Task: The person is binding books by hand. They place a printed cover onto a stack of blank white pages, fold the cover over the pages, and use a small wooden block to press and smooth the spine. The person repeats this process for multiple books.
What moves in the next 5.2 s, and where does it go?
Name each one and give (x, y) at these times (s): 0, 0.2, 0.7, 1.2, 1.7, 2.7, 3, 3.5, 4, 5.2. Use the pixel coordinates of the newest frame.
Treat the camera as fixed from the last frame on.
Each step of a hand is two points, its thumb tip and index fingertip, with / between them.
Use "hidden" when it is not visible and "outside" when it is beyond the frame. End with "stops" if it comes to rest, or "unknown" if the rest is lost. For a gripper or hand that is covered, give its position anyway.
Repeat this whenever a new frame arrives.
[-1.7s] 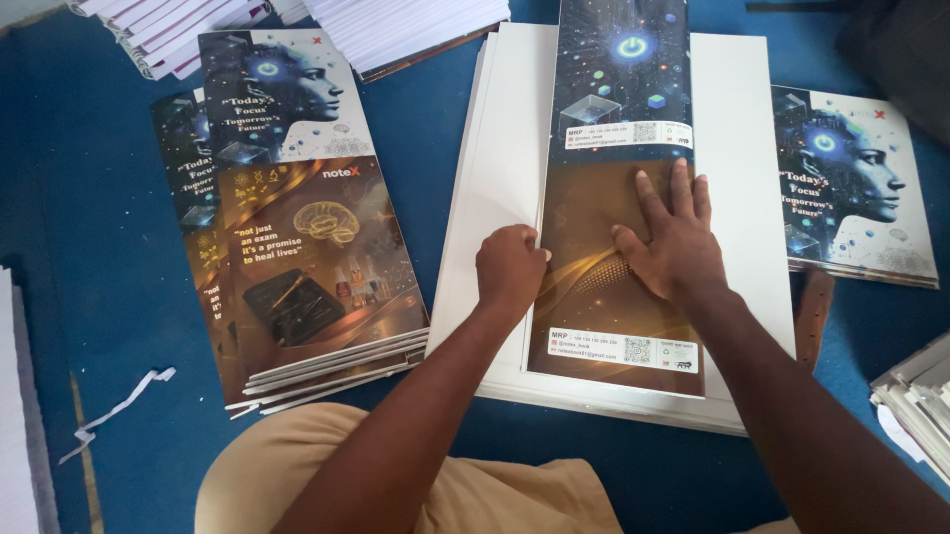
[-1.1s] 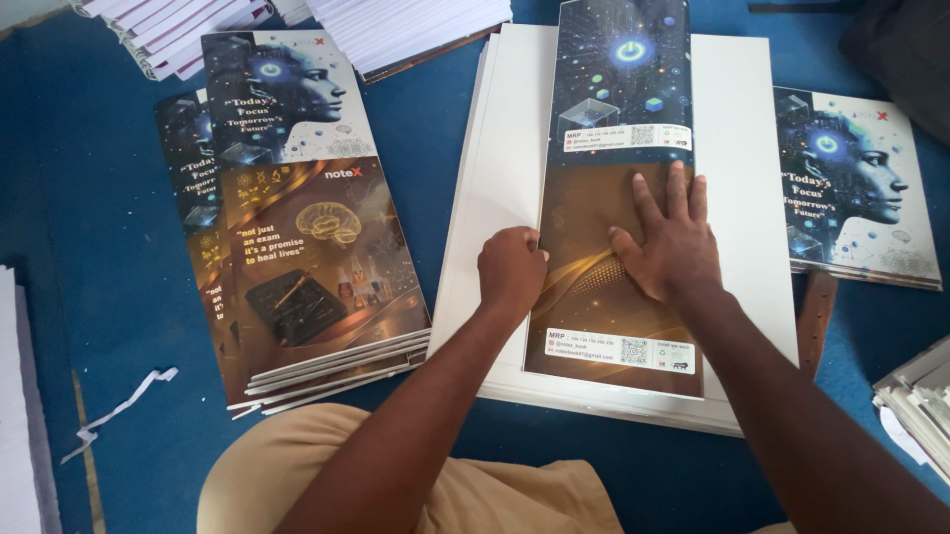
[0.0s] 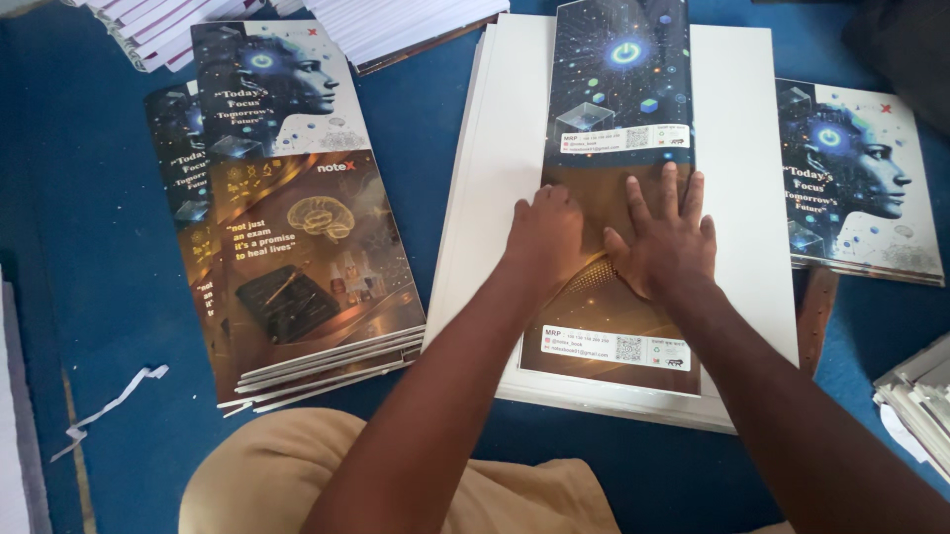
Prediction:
folded printed book cover: (617, 169) (618, 173) (614, 175) (614, 184) (611, 186) (607, 187) (611, 185) stops
small wooden block: (815, 316) (815, 316) (815, 316) (815, 316) (815, 316) (815, 316) (815, 316) (820, 345) (821, 354) (703, 249)
left hand: (587, 248)/(569, 220) (604, 244)/(590, 191) (602, 243)/(593, 192) (610, 242)/(588, 200) (605, 249)/(581, 199) (619, 250)/(591, 187) (623, 250)/(594, 187) stops
right hand: (607, 234)/(632, 177) (609, 240)/(631, 184) (620, 224)/(635, 173) (618, 231)/(648, 178) (610, 234)/(642, 183) (666, 225)/(665, 208) (729, 238)/(738, 236) (805, 295)/(820, 310) (813, 319)/(824, 330) (690, 264)/(677, 244)

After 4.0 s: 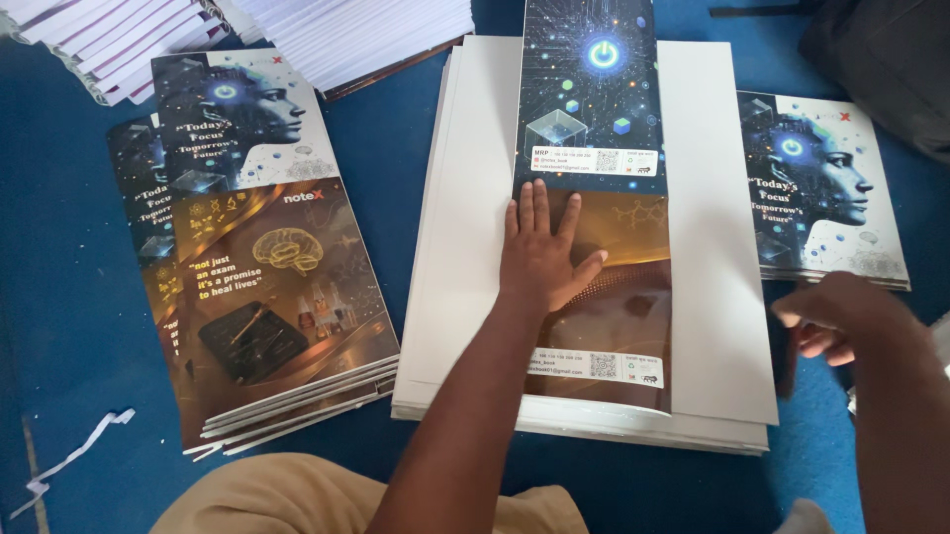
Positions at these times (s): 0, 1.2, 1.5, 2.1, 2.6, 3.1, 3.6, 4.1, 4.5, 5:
folded printed book cover: (591, 191) (591, 192) (592, 191) (593, 191) (590, 193) (589, 200) (586, 210) (589, 222) (587, 228) (595, 241)
small wooden block: (787, 344) (654, 251) (661, 256) (664, 240) (657, 204) (655, 193) (655, 177) (664, 169) (669, 158) (677, 150)
left hand: (601, 254)/(573, 193) (603, 253)/(574, 194) (600, 250)/(575, 192) (596, 250)/(576, 193) (592, 252)/(572, 194) (593, 260)/(572, 201) (589, 271)/(568, 211) (592, 284)/(571, 223) (593, 293)/(570, 230) (600, 308)/(576, 243)
right hand: (783, 311)/(795, 322) (664, 263)/(651, 244) (666, 273)/(651, 255) (668, 260)/(653, 242) (664, 228)/(654, 212) (666, 210)/(657, 196) (663, 198)/(657, 183) (664, 194)/(663, 174) (668, 178)/(667, 161) (673, 173)/(675, 155)

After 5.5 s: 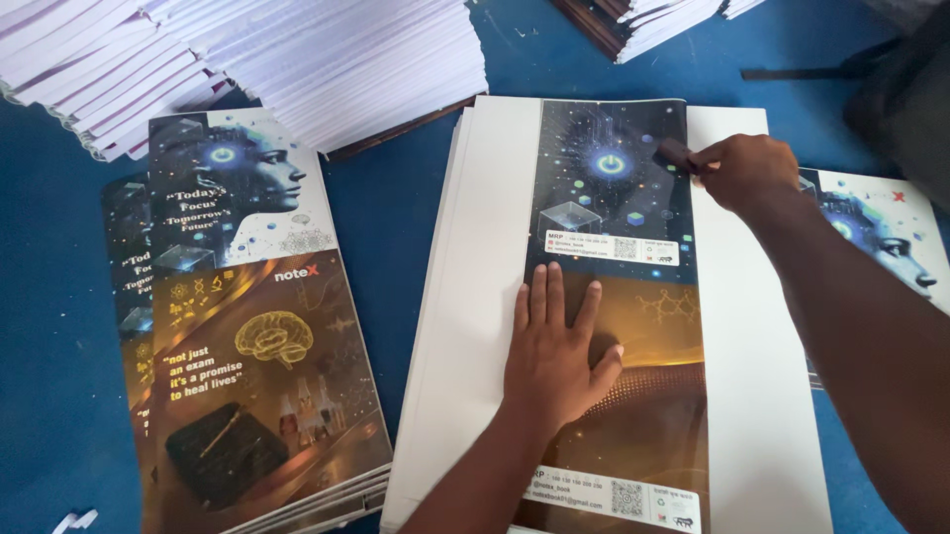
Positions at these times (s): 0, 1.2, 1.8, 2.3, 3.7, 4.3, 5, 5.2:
folded printed book cover: (612, 276) (610, 285) (609, 272) (611, 265) (600, 244) (596, 238) stops
small wooden block: (693, 162) (687, 135) (690, 158) (688, 185) (666, 238) (663, 271) (658, 308) (658, 317)
left hand: (617, 349)/(591, 280) (614, 360)/(588, 288) (614, 340)/(591, 273) (614, 329)/(591, 263) (605, 303)/(583, 244) (596, 293)/(577, 237) stops
right hand: (694, 181)/(696, 162) (692, 152)/(693, 134) (703, 165)/(689, 153) (701, 191)/(691, 172) (673, 240)/(671, 215) (666, 274)/(665, 249) (661, 309)/(656, 284) (663, 321)/(657, 296)

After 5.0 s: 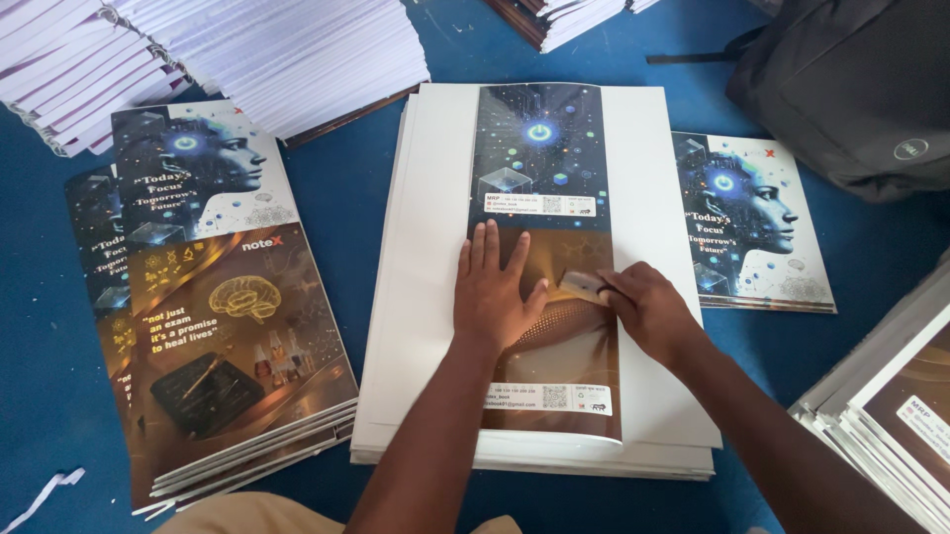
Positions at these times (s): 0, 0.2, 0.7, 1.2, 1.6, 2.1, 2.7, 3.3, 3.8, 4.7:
small wooden block: (603, 294) (604, 303) (604, 330) (606, 357) (609, 380) (609, 412) (612, 425) (655, 325) (750, 285) (728, 299)
right hand: (606, 294)/(600, 272) (608, 306)/(601, 283) (608, 334)/(594, 308) (611, 365)/(590, 339) (614, 385)/(588, 360) (612, 416)/(584, 394) (614, 429)/(583, 412) (651, 336)/(653, 318) (748, 295)/(754, 290) (699, 290)/(715, 275)

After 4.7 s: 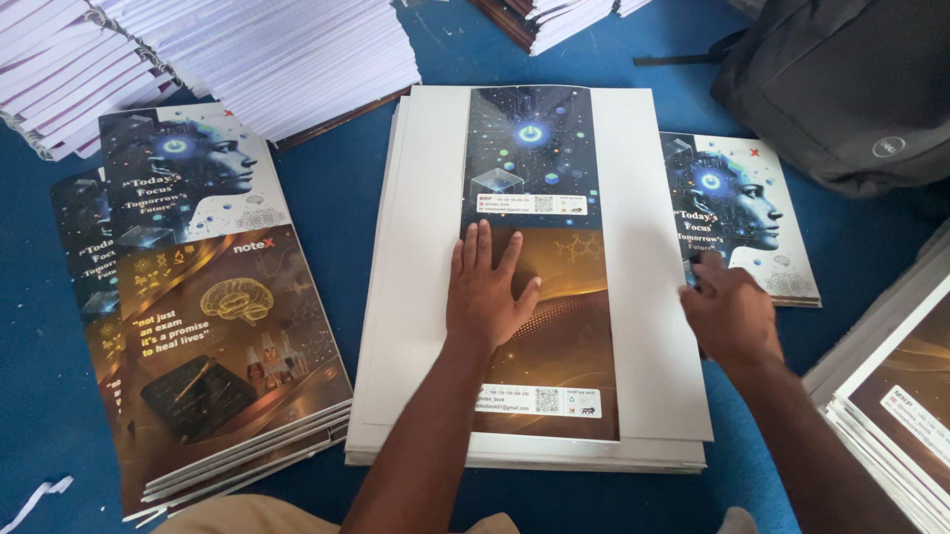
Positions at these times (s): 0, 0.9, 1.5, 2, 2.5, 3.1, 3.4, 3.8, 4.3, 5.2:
folded printed book cover: (531, 227) (533, 230) (525, 225) (518, 224) (513, 216) (492, 211) (481, 217) (502, 233) (463, 257) (343, 292)
left hand: (535, 281)/(515, 231) (533, 284)/(513, 233) (528, 278)/(505, 229) (599, 261)/(524, 225) (592, 238)/(531, 225) (548, 179)/(531, 208) (515, 156)/(504, 184) (471, 155)/(474, 184) (407, 243)/(436, 261) (273, 309)/(300, 309)
right hand: (684, 290)/(699, 276) (589, 313)/(604, 287) (580, 311)/(598, 282) (573, 309)/(587, 279) (589, 284)/(573, 268) (589, 281)/(566, 275) (584, 282)/(566, 275) (597, 277)/(569, 277) (588, 284)/(567, 277) (578, 284)/(561, 277)

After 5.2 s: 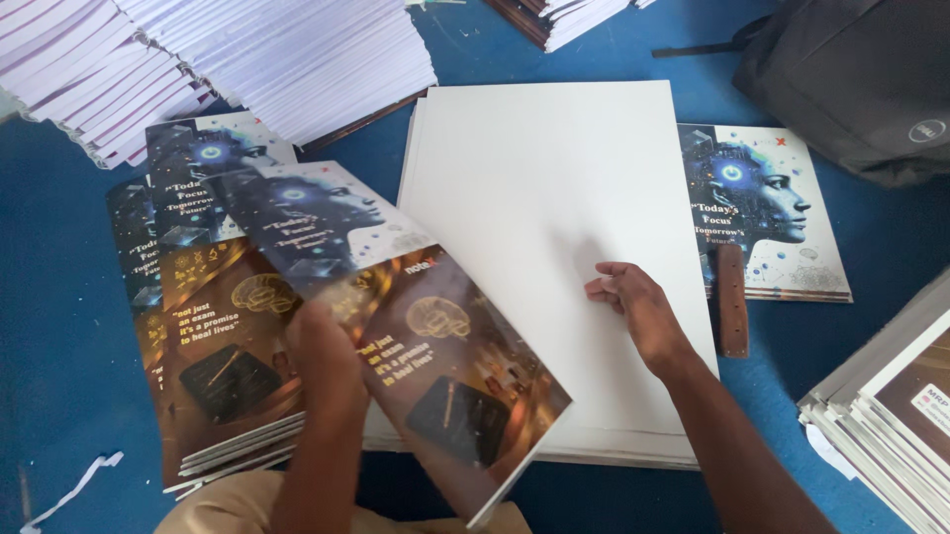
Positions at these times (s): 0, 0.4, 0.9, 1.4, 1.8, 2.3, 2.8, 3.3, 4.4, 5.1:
folded printed book cover: (378, 285) (329, 278) (278, 266) (264, 249) (250, 244) (239, 244) (255, 252) stops
large white sheet: (548, 240) (548, 240) (548, 240) (548, 240) (548, 240) (548, 240) (548, 240) (548, 240) (548, 240) (561, 255)
left hand: (316, 301)/(341, 301) (267, 286)/(281, 286) (226, 297)/(225, 295) (196, 259)/(208, 257) (172, 264)/(171, 263) (203, 278)/(163, 253) (217, 289)/(193, 267) (353, 256)/(344, 234) (435, 279)/(415, 262) (430, 274)/(412, 263)
right hand: (614, 278)/(598, 271) (615, 283)/(599, 275) (615, 284)/(601, 276) (627, 283)/(612, 274) (628, 283)/(614, 275) (629, 286)/(616, 275) (636, 287)/(621, 276) (637, 288)/(622, 279) (655, 301)/(674, 274) (677, 306)/(728, 307)

